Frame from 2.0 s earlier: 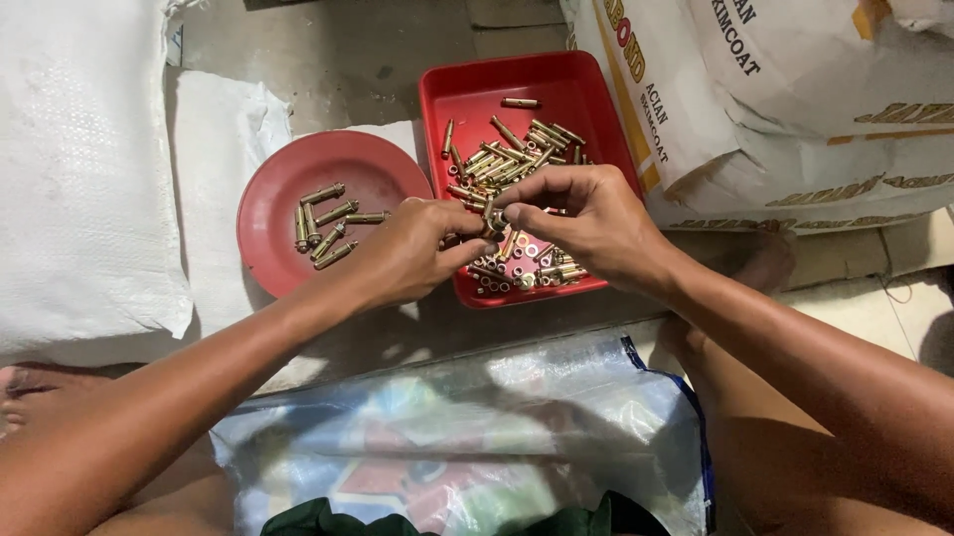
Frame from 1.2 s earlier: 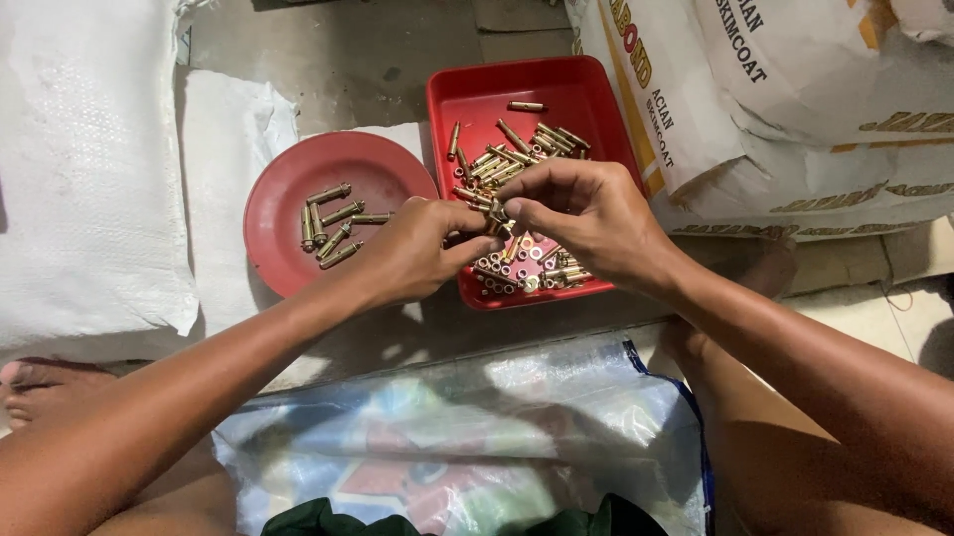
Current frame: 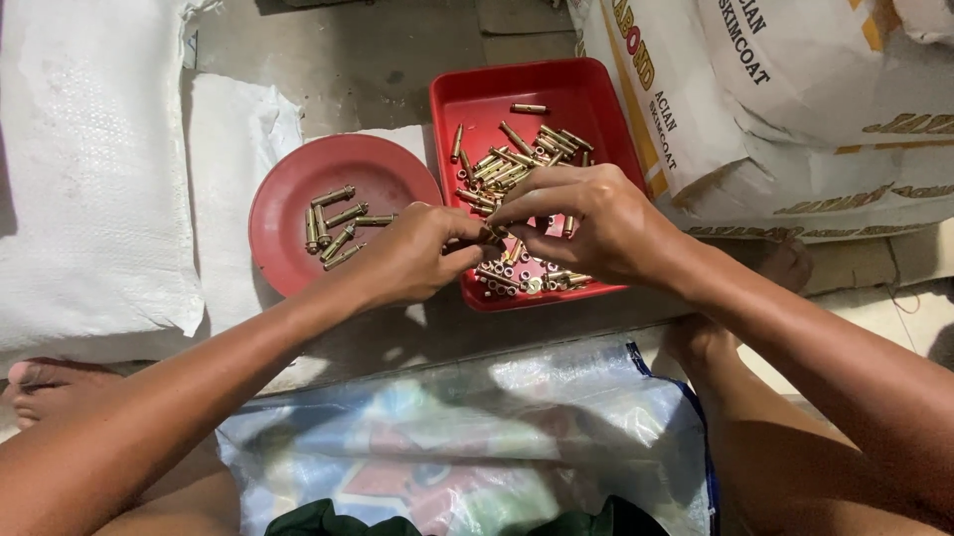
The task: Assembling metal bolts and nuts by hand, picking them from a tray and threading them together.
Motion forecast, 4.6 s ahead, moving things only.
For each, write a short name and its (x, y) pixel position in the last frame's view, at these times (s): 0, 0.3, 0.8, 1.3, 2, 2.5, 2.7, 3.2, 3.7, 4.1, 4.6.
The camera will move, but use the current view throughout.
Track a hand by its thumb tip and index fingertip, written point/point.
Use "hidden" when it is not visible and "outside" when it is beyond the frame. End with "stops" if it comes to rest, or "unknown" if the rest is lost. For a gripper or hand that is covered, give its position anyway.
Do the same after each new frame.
brass sleeve anchor bolt: (487, 234) (493, 241) (493, 236) (494, 232) (472, 225) (423, 180) (416, 204) (395, 185) (386, 183) (388, 200) (386, 199)
small hex nut: (495, 231) (500, 237) (500, 232) (503, 228) (483, 223) (450, 174) (437, 199) hidden hidden hidden hidden
left hand: (484, 246)/(489, 254) (487, 250)/(494, 256) (487, 253)/(501, 248) (488, 251)/(496, 249) (457, 242)/(463, 245) (394, 168)/(414, 210) (398, 191)/(400, 223) (384, 189)/(385, 188) (370, 177)/(383, 204) (380, 199)/(362, 151) (466, 223)/(473, 191)
right hand: (522, 219)/(520, 213) (511, 220)/(516, 216) (513, 214)/(530, 221) (522, 230)/(516, 218) (495, 224)/(484, 215) (430, 198)/(425, 160) (423, 216)/(417, 186) (406, 175)/(407, 177) (400, 180)/(392, 173) (421, 203)/(409, 154) (545, 236)/(513, 205)

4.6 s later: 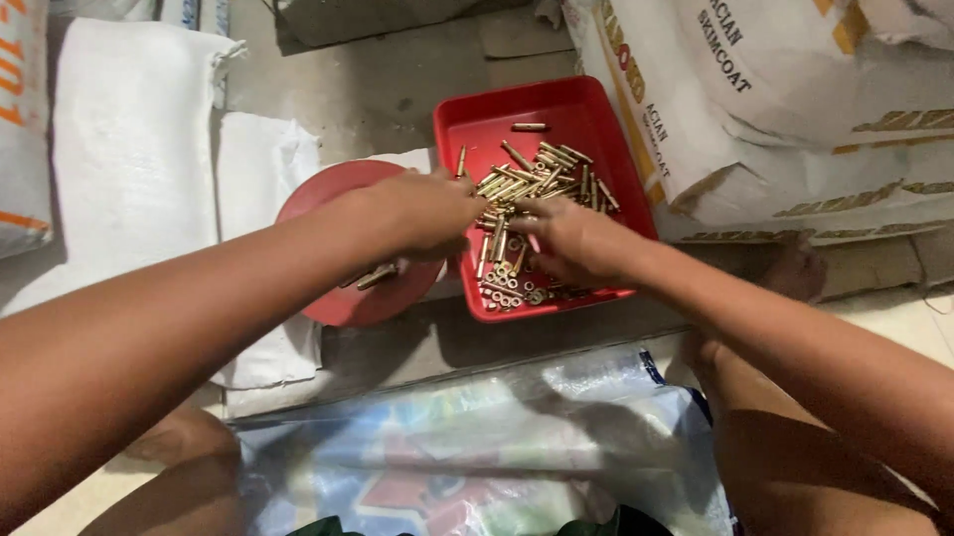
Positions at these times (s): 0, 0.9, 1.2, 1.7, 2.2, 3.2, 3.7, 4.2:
brass sleeve anchor bolt: hidden hidden hidden hidden (494, 245) (463, 223) (481, 234) (478, 234)
left hand: (460, 245)/(467, 213) (484, 271)/(491, 245) (473, 275)/(483, 251) (485, 274)/(487, 266) (484, 258)/(488, 251) (447, 231)/(452, 225) (469, 254)/(472, 250) (466, 248)/(473, 245)
right hand: (538, 256)/(507, 225) (529, 268)/(528, 254) (540, 247)/(532, 232) (515, 261)/(505, 247) (506, 249)/(502, 247) (516, 259)/(505, 248) (515, 252)/(509, 241) (501, 237)/(492, 224)

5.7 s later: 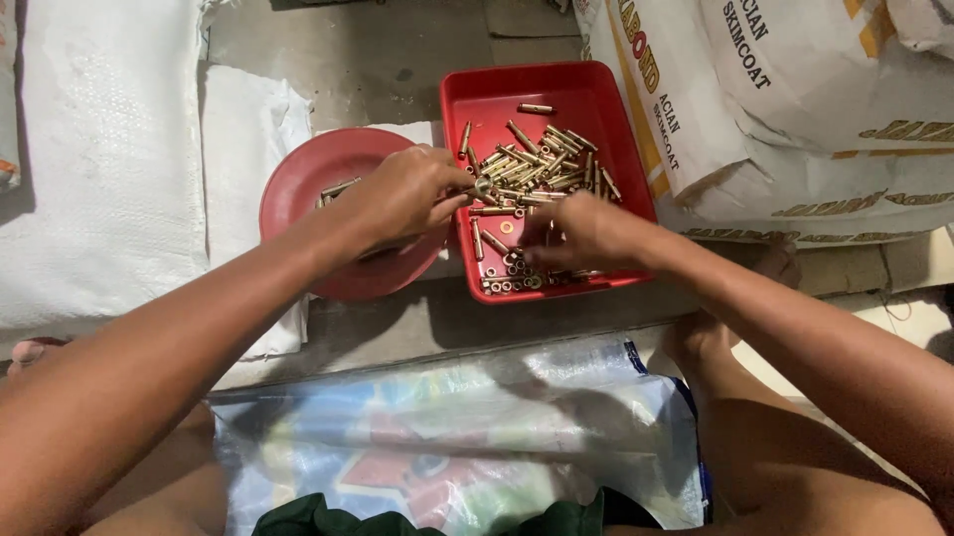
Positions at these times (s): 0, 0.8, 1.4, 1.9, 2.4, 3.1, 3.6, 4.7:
brass sleeve anchor bolt: (475, 188) (480, 225) (496, 214) (501, 219) (502, 217) (510, 220) (510, 221) (511, 188)
small metal washer: (483, 185) (492, 223) hidden hidden hidden hidden hidden hidden
small hex nut: hidden (514, 241) (506, 208) (509, 216) (513, 212) (520, 217) (522, 216) (532, 188)
left hand: (461, 199)/(464, 196) (474, 238)/(472, 235) (481, 230)/(499, 228) (488, 233)/(511, 225) (487, 233)/(505, 229) (492, 237)/(504, 241) (492, 239)/(508, 242) (493, 188)/(496, 215)
right hand: (533, 258)/(528, 243) (528, 248)/(520, 236) (522, 212)/(512, 194) (525, 192)/(519, 161) (529, 208)/(525, 192) (534, 216)/(529, 205) (533, 182)/(556, 220) (536, 203)/(528, 182)

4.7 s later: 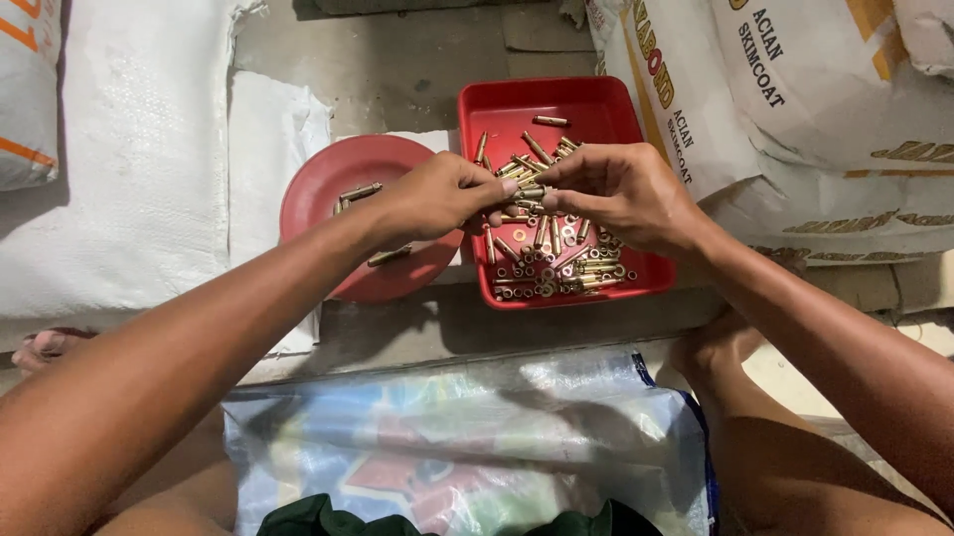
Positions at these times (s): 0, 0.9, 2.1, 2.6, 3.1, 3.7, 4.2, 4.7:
brass sleeve anchor bolt: (526, 191) (489, 164) (407, 177) (394, 211) (377, 218) stops
small hex nut: (547, 191) (504, 164) hidden hidden hidden hidden hidden hidden
left hand: (507, 190)/(509, 217) (467, 178)/(467, 181) (396, 188)/(386, 177) (377, 218)/(377, 159) (486, 232)/(499, 213) (505, 232)/(514, 233) (503, 246)/(512, 239) (499, 252)/(510, 237)
right hand: (550, 206)/(543, 185) (503, 171)/(498, 159) (429, 169)/(429, 186) (504, 207)/(512, 167) (550, 240)/(543, 205) (552, 205)/(516, 158) (526, 222)/(528, 192) (546, 234)/(541, 219)

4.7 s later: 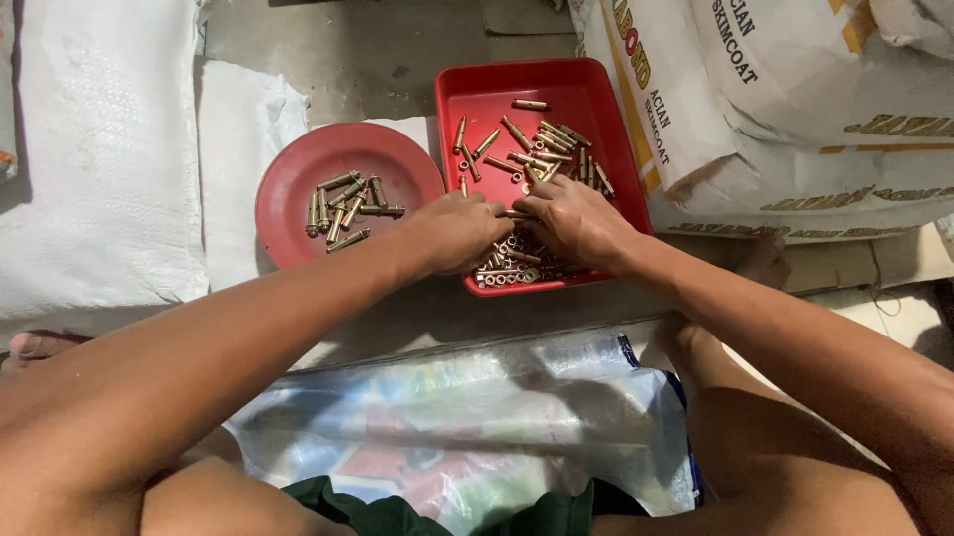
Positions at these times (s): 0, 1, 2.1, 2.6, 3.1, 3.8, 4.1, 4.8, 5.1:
brass sleeve anchor bolt: hidden (508, 200) (512, 193) (513, 189) (515, 189) (508, 207) (505, 203) (481, 199) (480, 180)
left hand: (485, 247)/(496, 232) (506, 215)/(511, 201) (504, 216)/(511, 205) (496, 205)/(505, 212) (505, 209)/(520, 223) (508, 226)/(492, 242) (505, 222)/(501, 241) (465, 207)/(463, 206) (478, 200)/(468, 209)
right hand: (531, 227)/(525, 212) (536, 207)/(521, 205) (524, 174)/(512, 189) (535, 171)/(525, 141) (511, 228)/(499, 146) (513, 247)/(487, 155) (518, 235)/(495, 169) (491, 287)/(483, 248) (505, 265)/(506, 233)

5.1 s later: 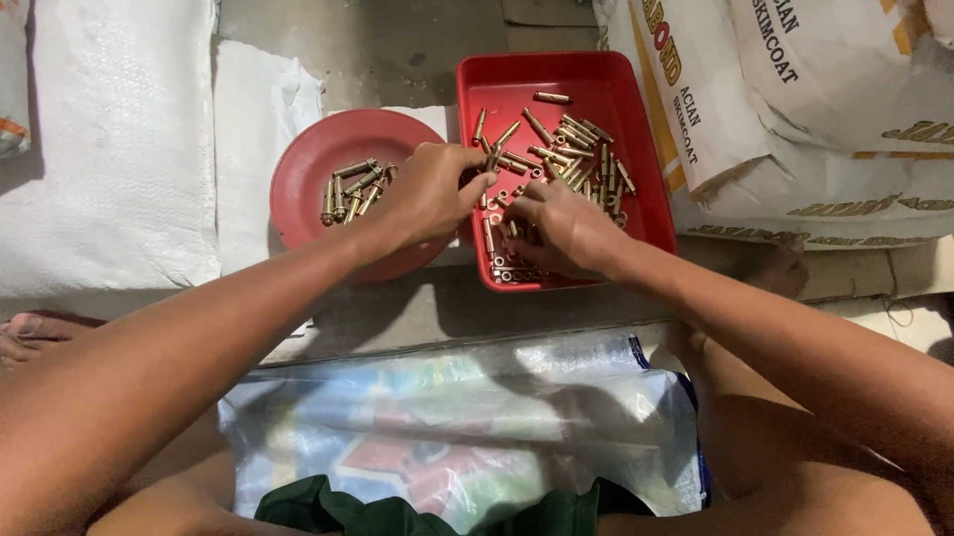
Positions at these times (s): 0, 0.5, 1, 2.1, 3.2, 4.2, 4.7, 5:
brass sleeve anchor bolt: (490, 161) (489, 164) (500, 188) (504, 182) (512, 184) (504, 185) (508, 183) (510, 190)
small metal washer: hidden hidden hidden (532, 161) (517, 175) (519, 180) (515, 179) (515, 188)
left hand: (488, 181)/(477, 190) (488, 175)/(488, 190) (490, 203)/(494, 197) (490, 201)/(503, 191) (503, 206)/(513, 201) (498, 195)/(500, 192) (494, 198)/(493, 195) (493, 207)/(495, 202)
right hand: (511, 249)/(512, 217) (494, 228)/(510, 205) (520, 201)/(510, 211) (538, 170)/(534, 158) (521, 166)/(514, 164) (512, 256)/(497, 253) (540, 188)/(534, 164) (538, 187)/(527, 171)

